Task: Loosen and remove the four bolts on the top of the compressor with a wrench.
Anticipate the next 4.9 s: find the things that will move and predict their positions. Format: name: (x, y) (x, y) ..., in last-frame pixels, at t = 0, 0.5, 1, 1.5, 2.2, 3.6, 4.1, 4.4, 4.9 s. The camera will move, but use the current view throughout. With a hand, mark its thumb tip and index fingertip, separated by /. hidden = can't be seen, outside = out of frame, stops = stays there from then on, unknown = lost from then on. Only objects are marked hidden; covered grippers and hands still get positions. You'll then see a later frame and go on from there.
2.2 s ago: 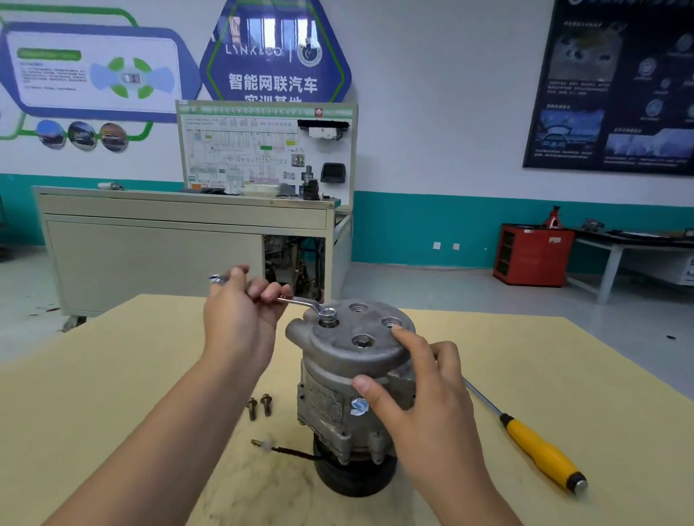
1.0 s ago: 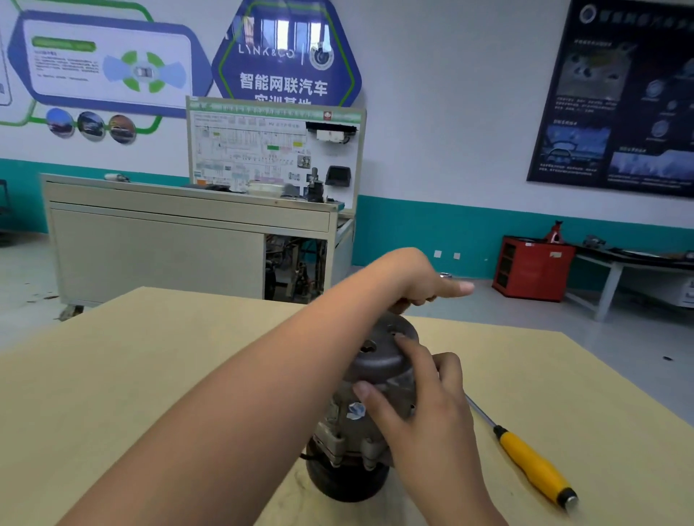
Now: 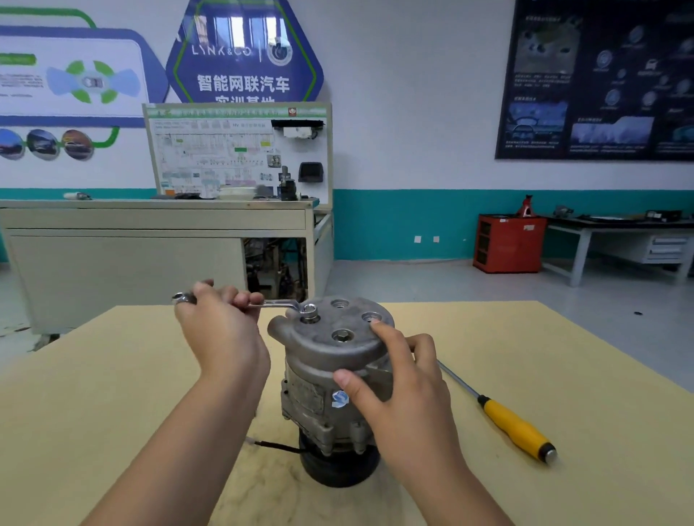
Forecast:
silver offset ring wrench: (247, 304) (347, 374) (368, 310) (412, 279) (283, 282) (389, 265) (279, 281) (254, 301) (349, 331)
left hand: (208, 289)/(215, 284) (379, 362)/(376, 340) (460, 299)/(396, 314) (433, 279)/(387, 302) (270, 257)/(267, 255) (399, 270)/(369, 274) (285, 261)/(285, 278) (267, 287)/(274, 288) (333, 323)/(344, 311)
right hand: (341, 376)/(366, 314) (355, 373)/(366, 322) (355, 380)/(358, 348) (330, 374)/(359, 317) (351, 377)/(370, 315) (338, 378)/(363, 313) (339, 387)/(360, 320) (341, 382)/(365, 316) (327, 361)/(354, 313)

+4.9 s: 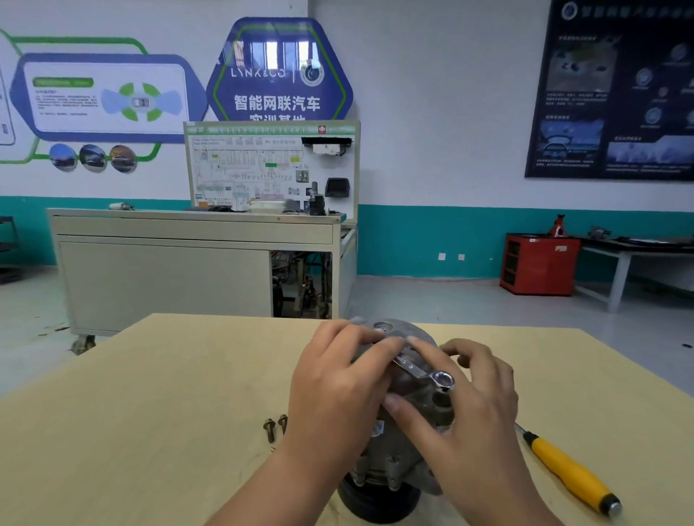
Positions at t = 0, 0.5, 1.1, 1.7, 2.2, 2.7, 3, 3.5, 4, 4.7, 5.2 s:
silver offset ring wrench: (399, 360) (401, 347) (416, 335) (407, 345) (406, 343) (403, 344) (412, 345) (416, 347) (472, 330) (450, 311) (464, 312)
dark flanged hex bolt: (352, 339) (345, 337) (358, 340) (342, 324) (248, 442) (257, 439) (261, 433) stops
left hand: (383, 351)/(393, 338) (375, 349)/(339, 302) (354, 332)/(355, 327) (336, 298)/(340, 310) (249, 416)/(249, 436) (255, 416)/(249, 432) (263, 428)/(258, 427) (353, 377)/(323, 313) (416, 393)/(368, 344) (382, 404)/(333, 323) (404, 425)/(360, 347)
right hand: (380, 392)/(403, 341) (408, 351)/(401, 352) (419, 341)/(405, 343) (412, 366)/(399, 357) (418, 359)/(401, 356) (417, 362)/(400, 357) (424, 360)/(407, 358) (433, 356)/(414, 355) (500, 310)/(487, 317) (476, 292)/(461, 290) (441, 301)/(469, 272)

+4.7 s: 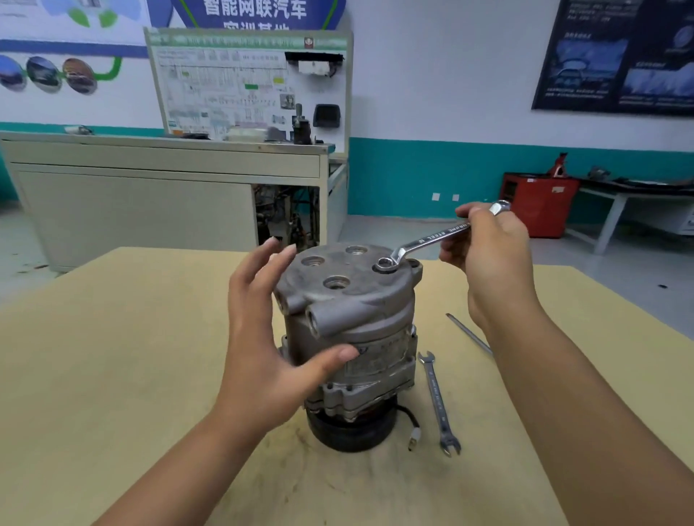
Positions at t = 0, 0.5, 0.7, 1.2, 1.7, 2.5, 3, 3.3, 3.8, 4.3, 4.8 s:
silver offset ring wrench: (442, 235) (460, 236) (458, 247) (463, 250) (454, 248) (455, 249) (451, 248) (449, 254) (455, 255) (476, 267) (475, 239)
grey metal compressor: (350, 345) (364, 341) (363, 341) (367, 341) (367, 330) (373, 332) (366, 335) (370, 335) (371, 336) (371, 334) (368, 339)
left hand: (353, 337)/(296, 241) (380, 361)/(330, 272) (377, 367)/(321, 268) (399, 395)/(319, 262) (385, 317)/(339, 246) (367, 306)/(351, 261) (365, 318)/(349, 267) (372, 327)/(365, 278) (368, 327)/(370, 282) (355, 317)/(363, 277) (363, 323)/(354, 267)
right hand: (476, 213)/(459, 209) (434, 222)/(470, 189) (433, 229)/(475, 201) (445, 237)/(472, 218) (433, 236)/(459, 220) (436, 247)/(461, 224) (499, 197)/(460, 230) (475, 181)/(465, 231) (471, 197)/(468, 231) (466, 225)/(484, 243) (574, 192)/(509, 207)

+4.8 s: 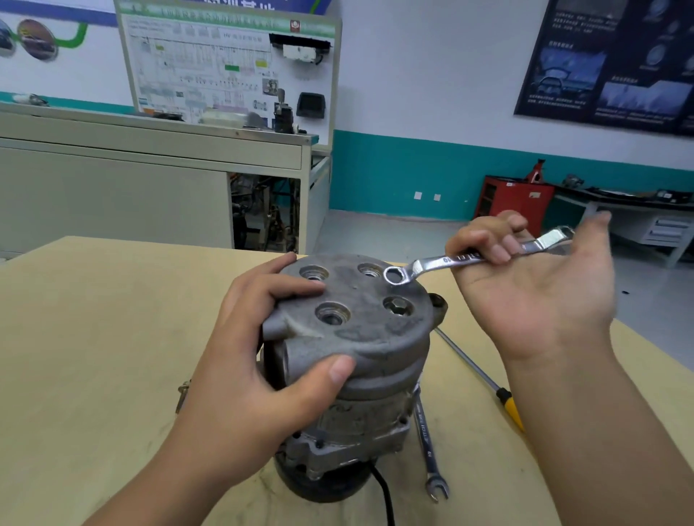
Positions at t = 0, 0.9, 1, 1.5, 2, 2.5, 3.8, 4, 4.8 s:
silver offset ring wrench: (479, 256) (519, 294) (523, 301) (446, 264) (385, 245) (318, 263) (518, 348) (514, 313) (421, 253)
grey metal compressor: (349, 374) (342, 387) (341, 388) (342, 381) (341, 381) stops
left hand: (345, 370)/(336, 292) (362, 379)/(329, 295) (369, 390)/(325, 294) (326, 361)/(321, 298) (337, 363)/(322, 295) (340, 365)/(324, 292) (349, 382)/(323, 290) (345, 381)/(318, 290) (345, 379)/(326, 298)
right hand: (597, 207)/(526, 223) (692, 257)/(576, 304) outside/(575, 318) (464, 213)/(449, 237) (356, 258)/(368, 278) (349, 273)/(323, 264) (535, 314)/(427, 286) (535, 280)/(422, 291) (392, 237)/(392, 255)

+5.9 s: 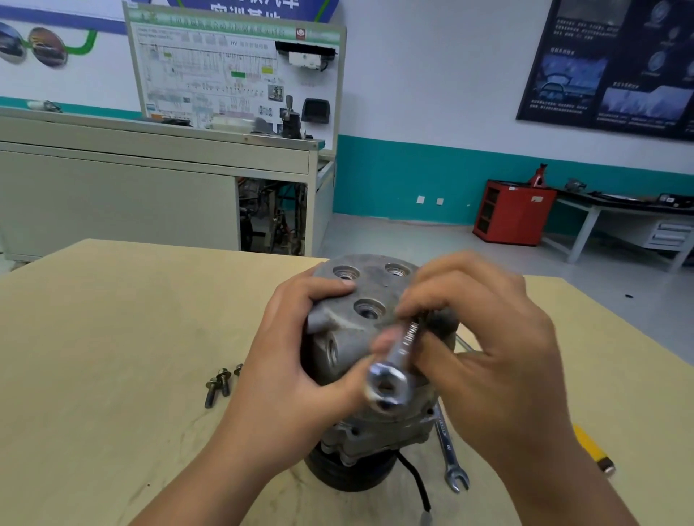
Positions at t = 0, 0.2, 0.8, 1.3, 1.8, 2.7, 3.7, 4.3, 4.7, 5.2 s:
silver offset ring wrench: (407, 342) (509, 370) (481, 265) (410, 246) (340, 243) (519, 343) (355, 247) (475, 356) (534, 299) (406, 245)
left hand: (393, 366)/(368, 288) (385, 366)/(364, 291) (378, 365)/(353, 293) (386, 364)/(365, 290) (395, 364)/(376, 286) (394, 370)/(373, 288) (382, 362)/(326, 264) (390, 363)/(336, 266) (378, 365)/(328, 271) (383, 365)/(332, 270)
right hand: (373, 321)/(392, 318) (432, 341)/(439, 328) (482, 246)/(482, 234) (384, 238)/(386, 253) (314, 248)/(317, 257) (538, 329)/(550, 328) (354, 246)/(331, 247) (441, 324)/(428, 311) (556, 294)/(518, 284) (375, 241)/(381, 255)

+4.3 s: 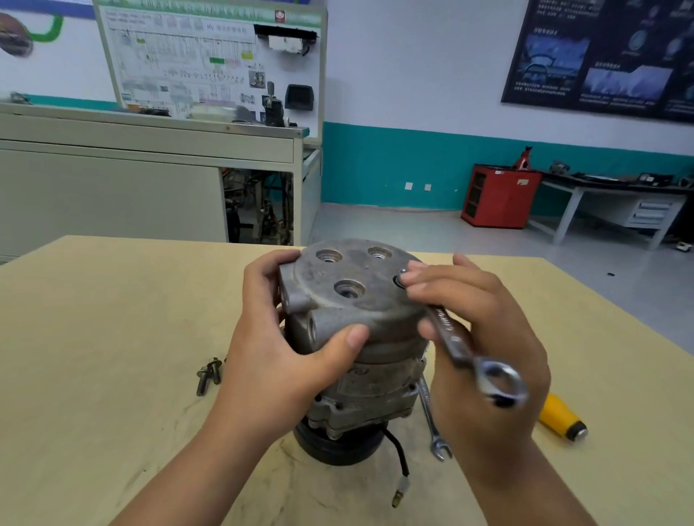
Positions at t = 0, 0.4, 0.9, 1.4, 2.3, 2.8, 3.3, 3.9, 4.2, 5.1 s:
silver offset ring wrench: (446, 328) (504, 274) (384, 228) (399, 318) (417, 229) (313, 253) (504, 265) (418, 231) (397, 224) (507, 263)
grey metal compressor: (356, 349) (349, 347) (351, 345) (349, 346) (341, 343) (338, 343) (347, 345) (346, 345) (350, 344) (355, 343)
right hand: (414, 300)/(402, 288) (525, 269)/(488, 261) (354, 225)/(360, 239) (394, 275)/(377, 277) (381, 216)/(398, 244) (317, 254)/(326, 265) (500, 247)/(455, 256) (385, 215)/(402, 245) (359, 219)/(386, 249) (481, 244)/(442, 249)

